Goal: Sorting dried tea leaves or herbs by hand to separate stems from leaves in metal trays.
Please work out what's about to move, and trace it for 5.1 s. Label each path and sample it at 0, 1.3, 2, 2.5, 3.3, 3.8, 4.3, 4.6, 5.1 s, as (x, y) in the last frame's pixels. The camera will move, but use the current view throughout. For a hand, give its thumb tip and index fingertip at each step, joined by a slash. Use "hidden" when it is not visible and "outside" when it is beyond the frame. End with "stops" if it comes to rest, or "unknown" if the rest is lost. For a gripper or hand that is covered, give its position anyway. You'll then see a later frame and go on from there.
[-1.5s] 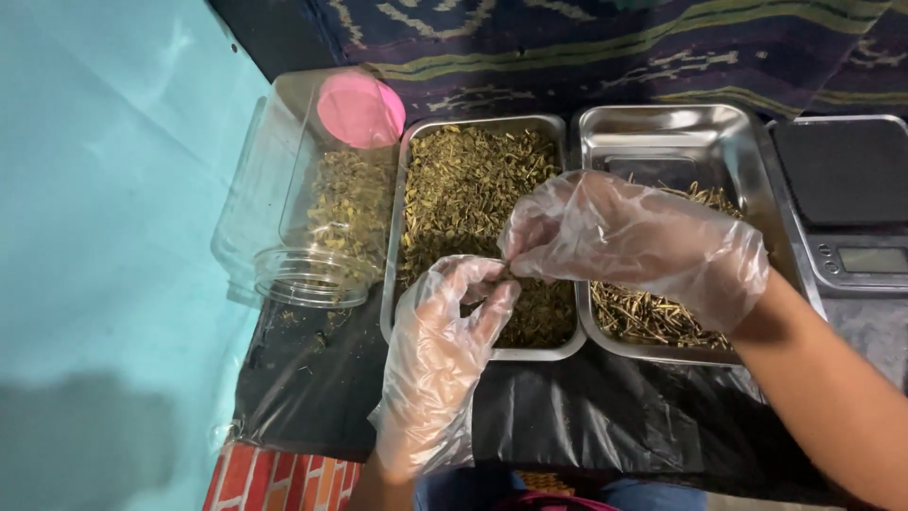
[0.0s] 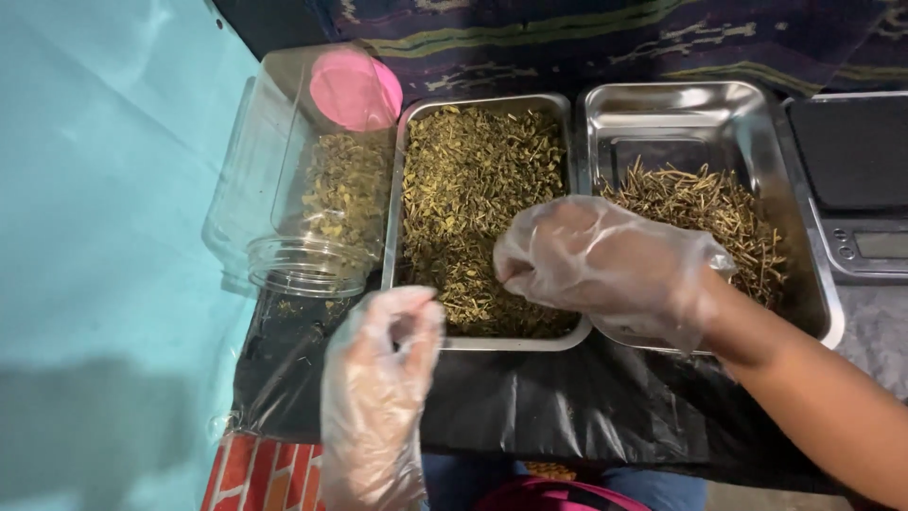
left hand: (436, 313)/(426, 289) (328, 290)/(319, 284) (507, 192)/(509, 164) (504, 190)/(512, 167) (451, 178)/(458, 169) (450, 177)/(455, 165) (453, 174)/(463, 163) (463, 179)/(468, 169) (466, 197)/(478, 186)
right hand: (510, 283)/(509, 288) (525, 245)/(540, 267) (555, 263)/(524, 244) (528, 274)/(518, 258) (575, 207)/(507, 251) (502, 203)/(462, 213) (436, 203)/(390, 225) (459, 211)/(414, 233) (508, 210)/(469, 221)

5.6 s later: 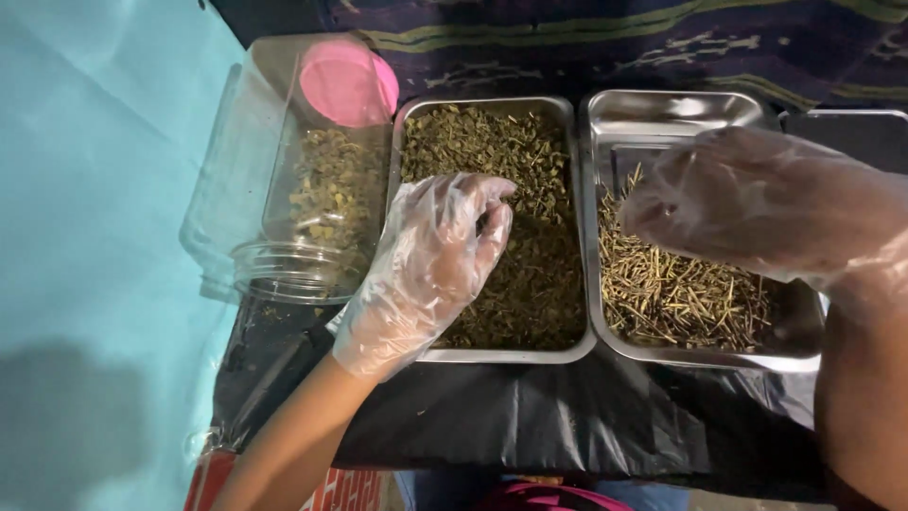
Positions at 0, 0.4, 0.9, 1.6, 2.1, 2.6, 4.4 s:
left hand: (497, 206)/(508, 190) (471, 204)/(491, 170) (468, 204)/(490, 180) (461, 190)/(480, 165) (478, 204)/(477, 151) (470, 178)/(489, 162) (500, 228)/(504, 204)
right hand: (655, 197)/(684, 231) (725, 315)/(561, 198) (585, 167)/(567, 176) (562, 263)/(478, 234) (493, 255)/(488, 236) (653, 144)/(606, 165) (714, 298)/(554, 227)

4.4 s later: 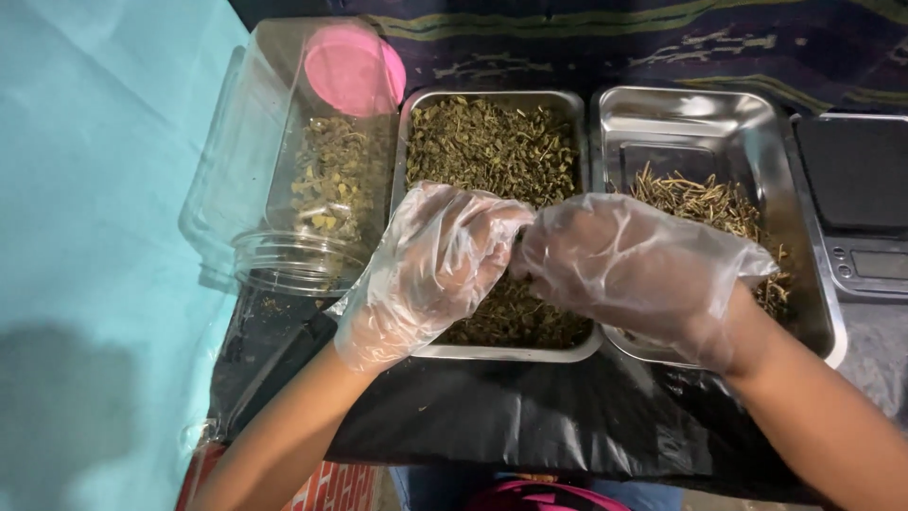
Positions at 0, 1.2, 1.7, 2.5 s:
right hand: (730, 320)/(561, 237) (715, 195)/(620, 193) (683, 176)/(635, 199) (650, 248)/(572, 184)

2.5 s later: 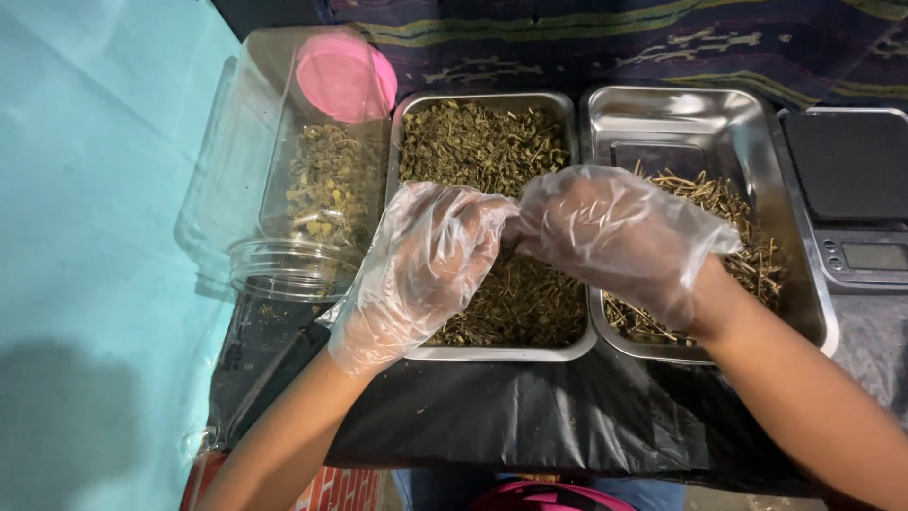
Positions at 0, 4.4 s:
right hand: (639, 244)/(561, 183) (617, 245)/(594, 210)

